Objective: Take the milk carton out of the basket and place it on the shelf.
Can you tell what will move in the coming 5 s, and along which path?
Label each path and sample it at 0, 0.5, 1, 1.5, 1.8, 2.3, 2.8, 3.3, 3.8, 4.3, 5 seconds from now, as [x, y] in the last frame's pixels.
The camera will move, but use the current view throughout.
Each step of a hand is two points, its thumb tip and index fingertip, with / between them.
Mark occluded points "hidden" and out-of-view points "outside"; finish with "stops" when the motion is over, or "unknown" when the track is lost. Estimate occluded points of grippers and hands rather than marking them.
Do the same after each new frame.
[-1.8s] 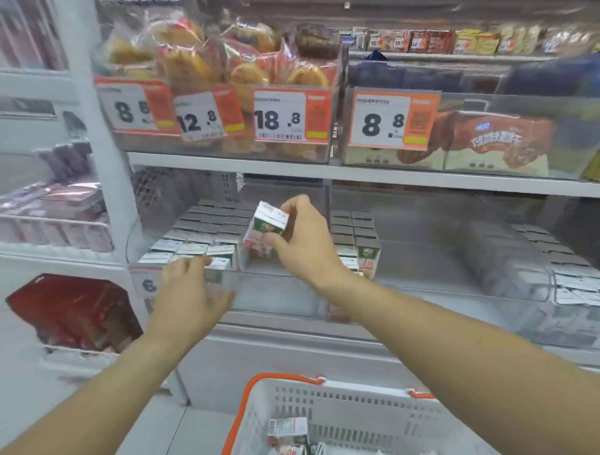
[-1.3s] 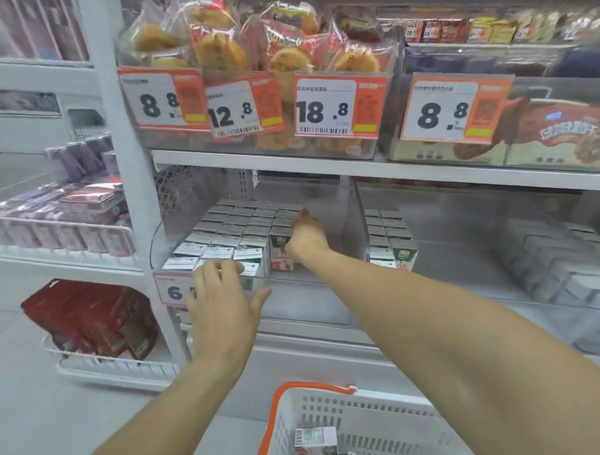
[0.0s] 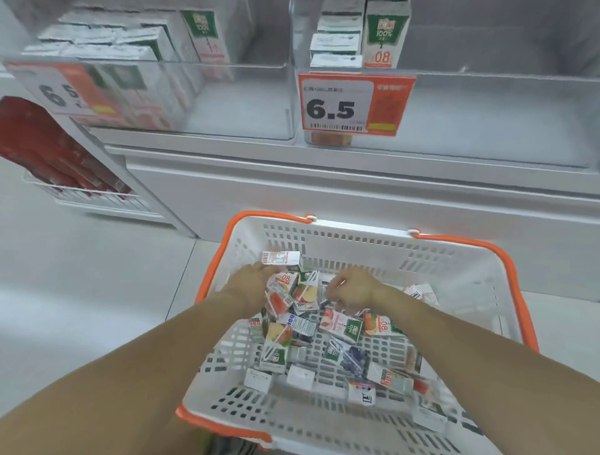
peach juice carton: [277, 301] [279, 303] [277, 285] [302, 283] [337, 245] [318, 214] [312, 242] [292, 149] [245, 107] [233, 112] [203, 30]
orange juice carton: [307, 292] [305, 290] [340, 287] [387, 242] [444, 188] [367, 180] [359, 221] [406, 15] [385, 51] hidden hidden
left hand: [258, 297]/[283, 265] [283, 313]/[275, 289] [277, 279]/[282, 261] [310, 279]/[317, 258] [385, 167]/[362, 215] [344, 162]/[338, 188] [352, 208]/[341, 183] [315, 131]/[271, 104] outside/[270, 59] outside/[264, 47] [183, 88]/[136, 65]
right hand: [329, 295]/[329, 296] [304, 295]/[316, 301] [333, 291]/[336, 284] [391, 255]/[393, 236] [426, 241]/[450, 197] [363, 245]/[364, 187] [370, 212]/[369, 170] [411, 16]/outside [390, 59]/[420, 16] [220, 89]/[222, 42] [177, 17]/outside

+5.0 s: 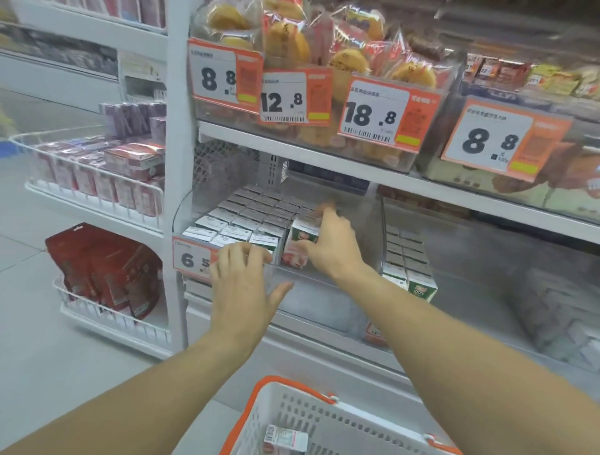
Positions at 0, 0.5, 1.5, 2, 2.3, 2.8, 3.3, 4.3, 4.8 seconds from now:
peach juice carton: [300, 244] [288, 257] [288, 257] [288, 257] [288, 257] [288, 257] [288, 257] [288, 257] hidden
orange juice carton: hidden hidden outside outside outside [396, 430] [406, 395] [294, 333] [243, 333]
peach juice carton: outside outside outside outside outside [483, 398] [448, 362] [390, 299] [289, 264]
left hand: [290, 284]/[266, 263] [293, 281]/[275, 261] outside outside outside/[310, 449] [419, 424]/[397, 372] [424, 338]/[408, 370] [323, 309]/[284, 287] [281, 311]/[244, 313]
right hand: [295, 240]/[315, 216] [326, 259]/[342, 262] outside outside outside [495, 406]/[486, 371] [464, 387]/[466, 382] [407, 306]/[420, 283] [290, 264]/[303, 249]

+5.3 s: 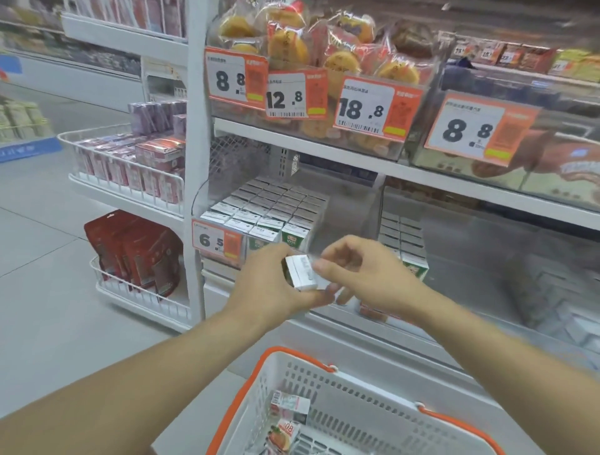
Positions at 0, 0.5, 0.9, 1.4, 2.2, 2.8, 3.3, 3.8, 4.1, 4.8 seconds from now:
orange juice carton: [300, 273] [419, 287] [437, 283] [439, 274] [414, 278] [414, 278] [414, 278] [414, 278] [414, 278] hidden
peach juice carton: [291, 406] [291, 406] [291, 406] [291, 406] [291, 406] [291, 406] [295, 409] [311, 429] [327, 427] [375, 306]
orange juice carton: outside outside outside outside outside outside outside outside [361, 440] [446, 298]
left hand: [339, 295]/[306, 271] [458, 315]/[432, 267] [444, 311]/[427, 262] [384, 290]/[368, 237] [386, 272]/[388, 258] [295, 395]/[304, 392] [291, 415]/[291, 391] [315, 424]/[307, 433] [348, 441]/[338, 438] [446, 328]/[413, 315]
right hand: [311, 265]/[323, 262] [425, 305]/[423, 289] [464, 292]/[446, 286] [445, 277]/[445, 262] [461, 280]/[455, 278] outside outside/[379, 453] outside outside/[362, 441] [471, 310]/[468, 281]

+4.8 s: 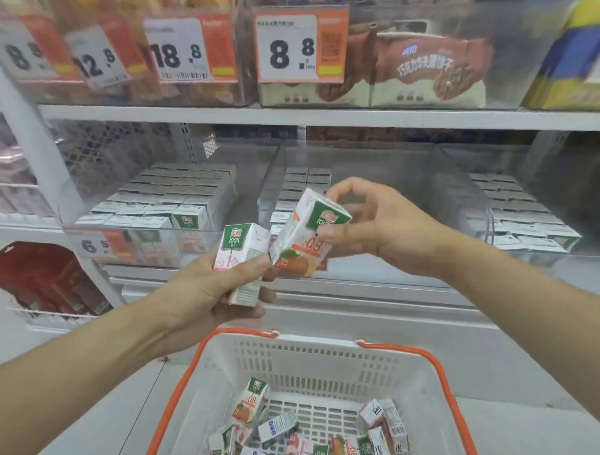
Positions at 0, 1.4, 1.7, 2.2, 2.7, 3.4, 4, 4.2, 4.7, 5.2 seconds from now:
peach juice carton: [240, 264] [254, 253] [242, 255] [181, 201] [178, 237] [182, 242] stops
peach juice carton: outside outside outside outside outside outside outside outside [324, 382] [330, 331]
orange juice carton: outside outside outside outside outside outside outside outside [409, 406] [379, 309]
left hand: [275, 265]/[277, 261] [261, 253]/[268, 249] [251, 259]/[254, 237] [160, 238]/[143, 217] [156, 251]/[145, 226] [273, 427]/[270, 419] outside outside [325, 347]/[330, 366] [384, 294]/[366, 303]
right hand: [324, 239]/[326, 211] [306, 215]/[300, 207] [240, 248]/[247, 239] [173, 205]/[178, 175] [182, 225]/[175, 210] [320, 444]/[318, 445] outside outside [416, 411]/[420, 404] [390, 326]/[384, 306]

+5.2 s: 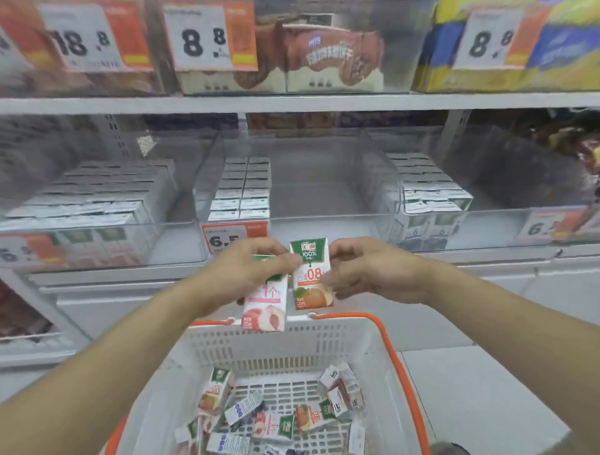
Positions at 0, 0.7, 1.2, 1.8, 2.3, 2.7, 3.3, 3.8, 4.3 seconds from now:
peach juice carton: [265, 296] [192, 241] [200, 246] [203, 274] [166, 241] [119, 184] [178, 177] [188, 175] [185, 176]
orange juice carton: [311, 274] [289, 163] [280, 174] stops
left hand: [309, 257]/[298, 269] [187, 207]/[197, 232] [207, 223]/[213, 215] [221, 252]/[217, 223] [182, 244]/[189, 211] [118, 187]/[114, 156] [175, 173]/[178, 154] [180, 171]/[181, 147] [158, 184]/[159, 177]
right hand: [320, 285]/[318, 272] [293, 169]/[307, 157] [277, 167]/[291, 160] [237, 255]/[235, 242] [192, 241]/[193, 219] [231, 235]/[231, 212] [238, 257]/[235, 226] [234, 248]/[232, 217] [237, 223]/[230, 207]

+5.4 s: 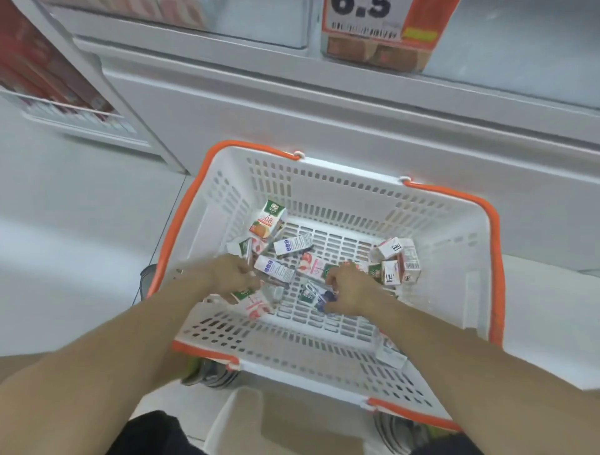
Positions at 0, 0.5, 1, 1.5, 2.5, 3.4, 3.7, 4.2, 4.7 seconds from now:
peach juice carton: [251, 301] [258, 290] [335, 223] [511, 170] outside outside [551, 5] outside outside
grape juice carton: [317, 296] [315, 295] [404, 185] outside outside outside outside hidden hidden
left hand: [257, 286]/[251, 280] [266, 280]/[260, 271] [348, 203]/[355, 178] [571, 124]/[567, 64] outside outside outside outside outside
right hand: [323, 308]/[333, 290] [323, 312]/[334, 299] [440, 207]/[418, 183] outside/[553, 132] outside outside outside outside [381, 30]/outside

